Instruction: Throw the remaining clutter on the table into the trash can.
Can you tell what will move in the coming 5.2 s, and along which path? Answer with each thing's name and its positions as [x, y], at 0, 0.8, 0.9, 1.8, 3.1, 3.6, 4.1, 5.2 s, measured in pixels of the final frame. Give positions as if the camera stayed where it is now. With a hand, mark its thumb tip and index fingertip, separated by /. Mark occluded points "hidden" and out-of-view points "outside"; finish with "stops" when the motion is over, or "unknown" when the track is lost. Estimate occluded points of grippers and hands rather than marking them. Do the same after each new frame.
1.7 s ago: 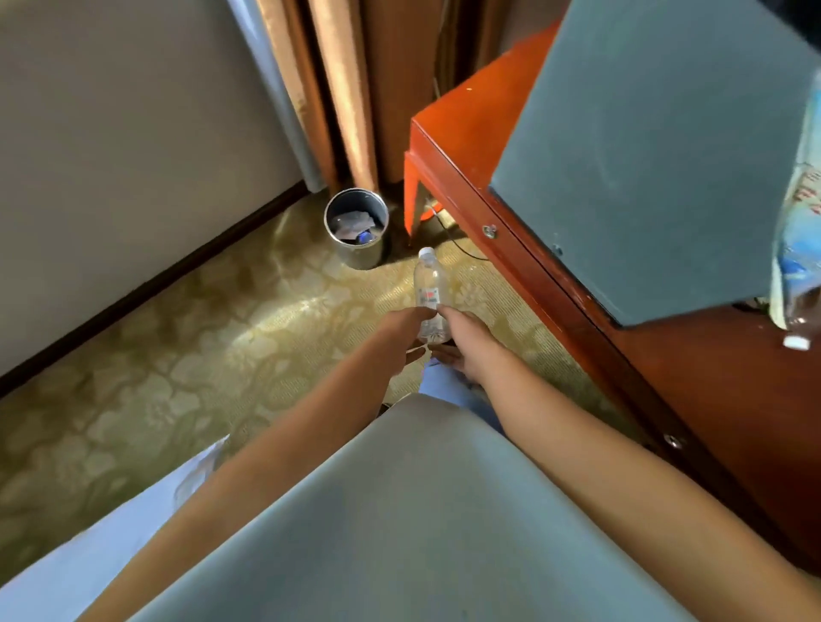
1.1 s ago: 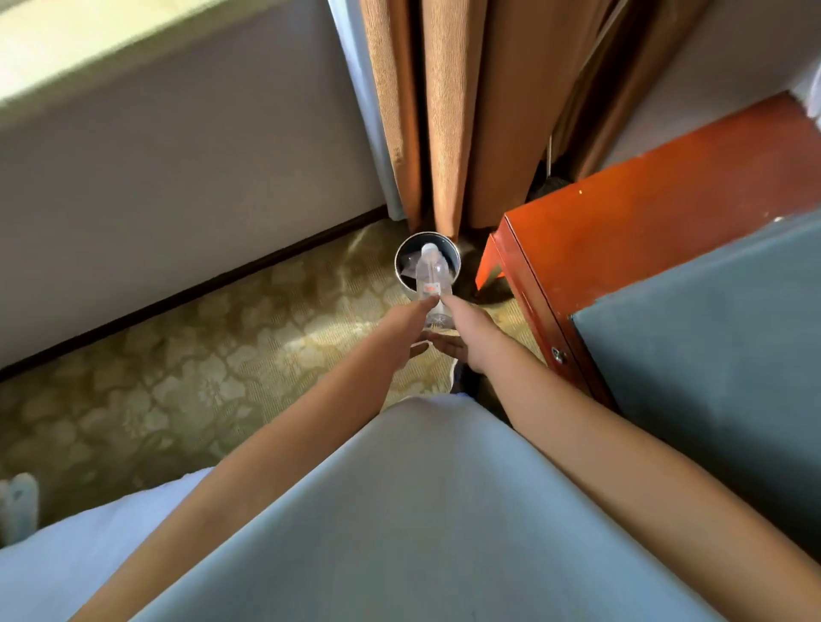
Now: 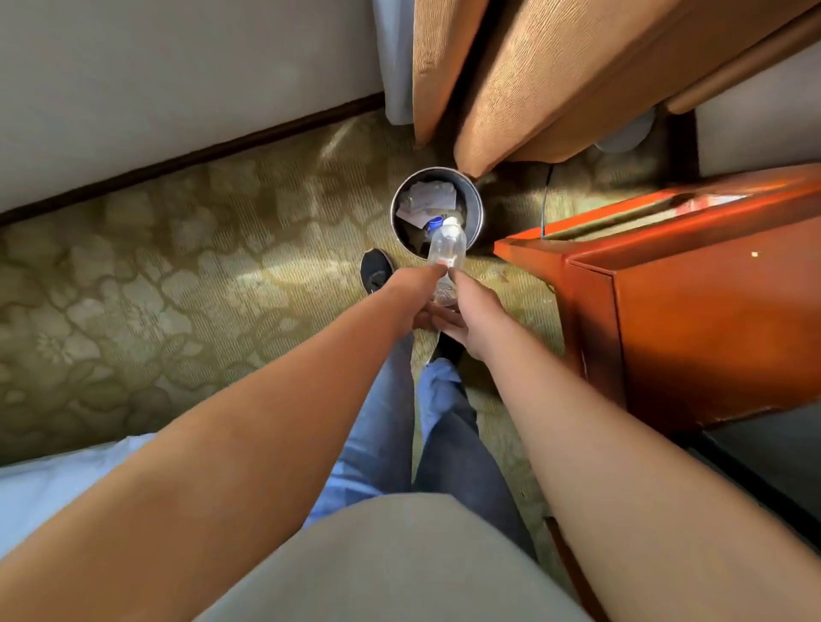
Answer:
clear plastic bottle with red-marked label: [446, 260] [454, 200] stops
left hand: [444, 267]/[439, 284] [452, 270]/[447, 275] [461, 283]/[458, 291] outside outside outside outside outside
right hand: [446, 270]/[439, 286] [458, 274]/[454, 281] [472, 282]/[467, 290] [612, 620]/outside outside outside outside outside

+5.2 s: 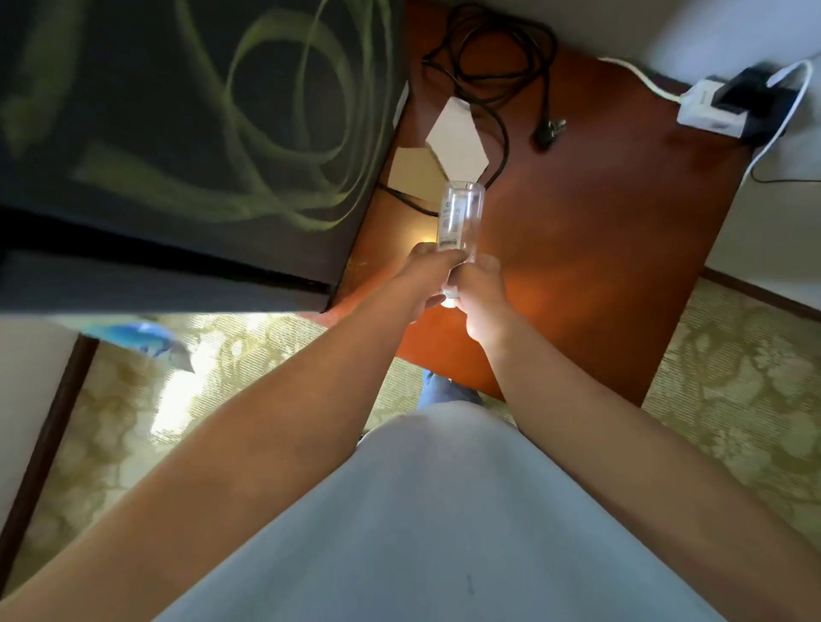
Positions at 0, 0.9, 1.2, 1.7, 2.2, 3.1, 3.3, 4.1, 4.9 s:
clear plastic bottle with pale blue label: [458, 237] [203, 402] [170, 405] [104, 352] [99, 314] [159, 301] [170, 296] [158, 278] [158, 278]
left hand: [468, 252]/[453, 252] [120, 484]/[141, 467] [64, 481]/[80, 467] outside outside [51, 294]/[60, 295] [63, 286]/[74, 290] [44, 286]/[57, 283] [21, 347]/[33, 339]
right hand: [450, 278]/[452, 261] [154, 475]/[152, 473] [86, 467]/[98, 461] outside outside [47, 293]/[53, 303] [60, 286]/[68, 297] [38, 283]/[51, 289] [45, 327]/[55, 334]

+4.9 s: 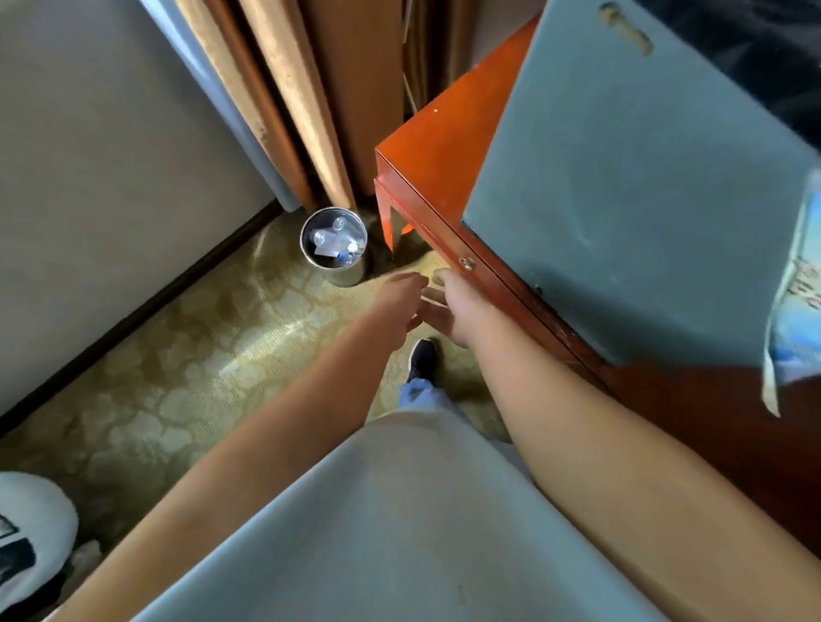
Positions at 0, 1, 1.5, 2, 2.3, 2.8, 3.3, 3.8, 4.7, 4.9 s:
white cardboard piece: [769, 283] [769, 283] [769, 283] [769, 283] [769, 283] [772, 276] [775, 285] [770, 326] [529, 409] [472, 383]
brown cardboard piece: [731, 294] [731, 294] [731, 294] [731, 294] [731, 294] [734, 288] [729, 290] [734, 324] [482, 403] [428, 384]
left hand: [430, 285]/[436, 281] [682, 467]/[689, 480] [807, 411]/outside [812, 353]/[778, 346] [782, 325]/[738, 302] [760, 312]/[707, 269] [741, 314]/[721, 298] [756, 355]/[736, 343] [497, 440]/[491, 420] [443, 416]/[437, 402]
right hand: [433, 273]/[424, 280] [675, 441]/[658, 438] [798, 397]/[780, 397] outside/[802, 358] [800, 330]/[795, 329] [777, 307]/[779, 308] [771, 325]/[775, 322] [769, 362]/[752, 353] [523, 438]/[523, 443] [470, 410]/[471, 418]

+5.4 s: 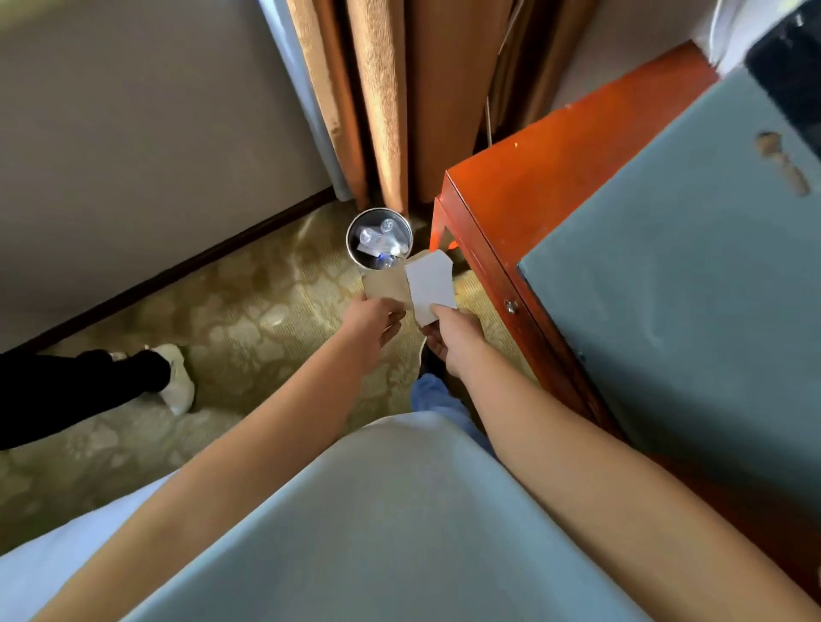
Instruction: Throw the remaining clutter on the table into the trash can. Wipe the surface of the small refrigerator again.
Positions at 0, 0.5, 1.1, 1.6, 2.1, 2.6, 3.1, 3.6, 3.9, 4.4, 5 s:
white cardboard piece: [431, 285] [404, 242] [396, 255] [394, 254] [378, 246] stops
brown cardboard piece: [387, 283] [361, 228] [358, 226] [371, 233] hidden hidden hidden hidden hidden hidden hidden
left hand: [399, 306]/[391, 292] [360, 239]/[359, 232] [348, 231]/[350, 229] [364, 236]/[362, 235] [376, 237]/[374, 238] [411, 195]/[415, 189] [445, 132]/[449, 130] [501, 250]/[508, 250] [574, 358]/[581, 367] [717, 562]/[725, 581] outside
right hand: [433, 311]/[433, 313] [406, 245]/[404, 244] [392, 247]/[386, 246] [389, 247]/[386, 246] [394, 244]/[392, 242] [431, 193]/[424, 190] [471, 157]/[461, 157] [509, 259]/[503, 253] [583, 367]/[571, 360] [717, 551]/[705, 536] outside

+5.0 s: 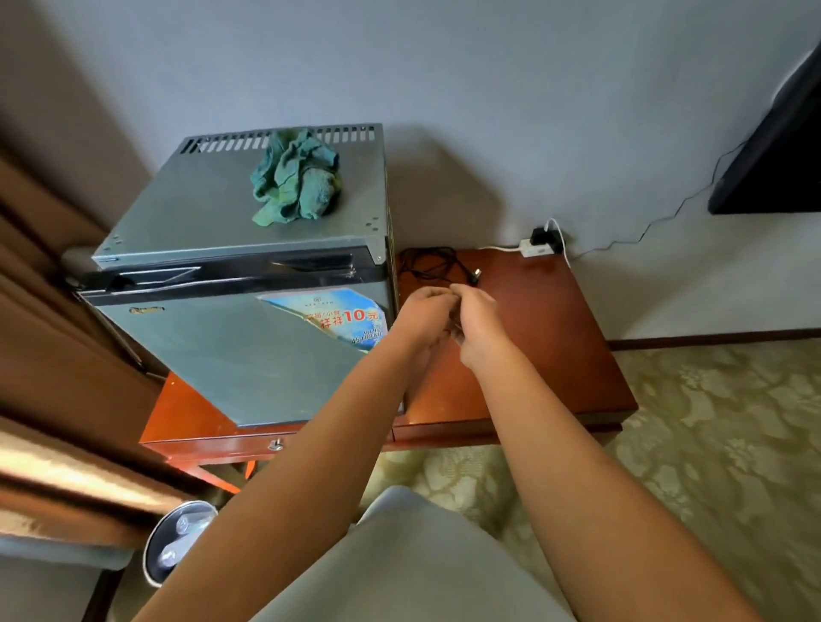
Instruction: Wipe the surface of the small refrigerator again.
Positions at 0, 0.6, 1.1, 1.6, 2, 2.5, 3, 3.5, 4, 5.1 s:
green cleaning cloth: [296, 177] [296, 177] [281, 180] [292, 182] [301, 179] [391, 159] [419, 197] [403, 200] [418, 214] [411, 241]
left hand: [453, 305]/[463, 305] [328, 154]/[331, 150] [244, 170]/[251, 142] [268, 162]/[277, 179] [291, 150]/[292, 170] [410, 123]/[395, 149] [422, 148]/[411, 146] [371, 168]/[364, 176] [374, 163]/[364, 174] [370, 179]/[379, 173]
right hand: [456, 290]/[448, 286] [344, 147]/[334, 144] [271, 174]/[284, 131] [273, 184]/[288, 145] [290, 169]/[301, 148] [392, 144]/[402, 134] [418, 174]/[422, 168] [399, 172]/[397, 162] [411, 192]/[398, 184] [406, 211]/[398, 203]

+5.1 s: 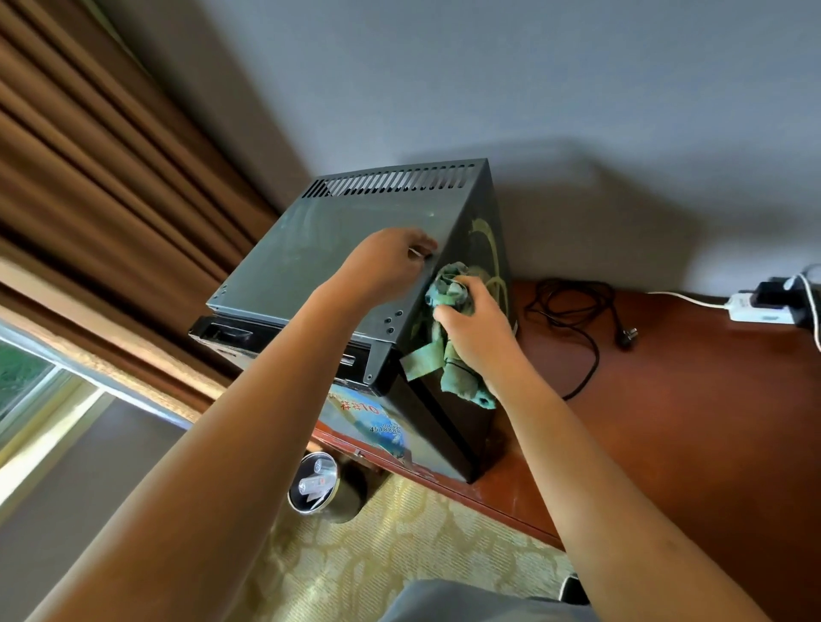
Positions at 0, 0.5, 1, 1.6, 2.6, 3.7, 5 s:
green cleaning cloth: [453, 336] [453, 359] [455, 372] [455, 385] [470, 350] [486, 264] [499, 252]
left hand: [413, 257]/[435, 245] [406, 266]/[433, 254] [403, 262]/[434, 253] [411, 259]/[437, 254] [426, 243]/[440, 238] [457, 191]/[465, 183] [455, 185]/[465, 174]
right hand: [436, 309]/[438, 291] [440, 332]/[443, 317] [441, 338]/[447, 328] [437, 346]/[448, 341] [451, 316]/[450, 313] [471, 230]/[473, 228] [494, 218]/[503, 213]

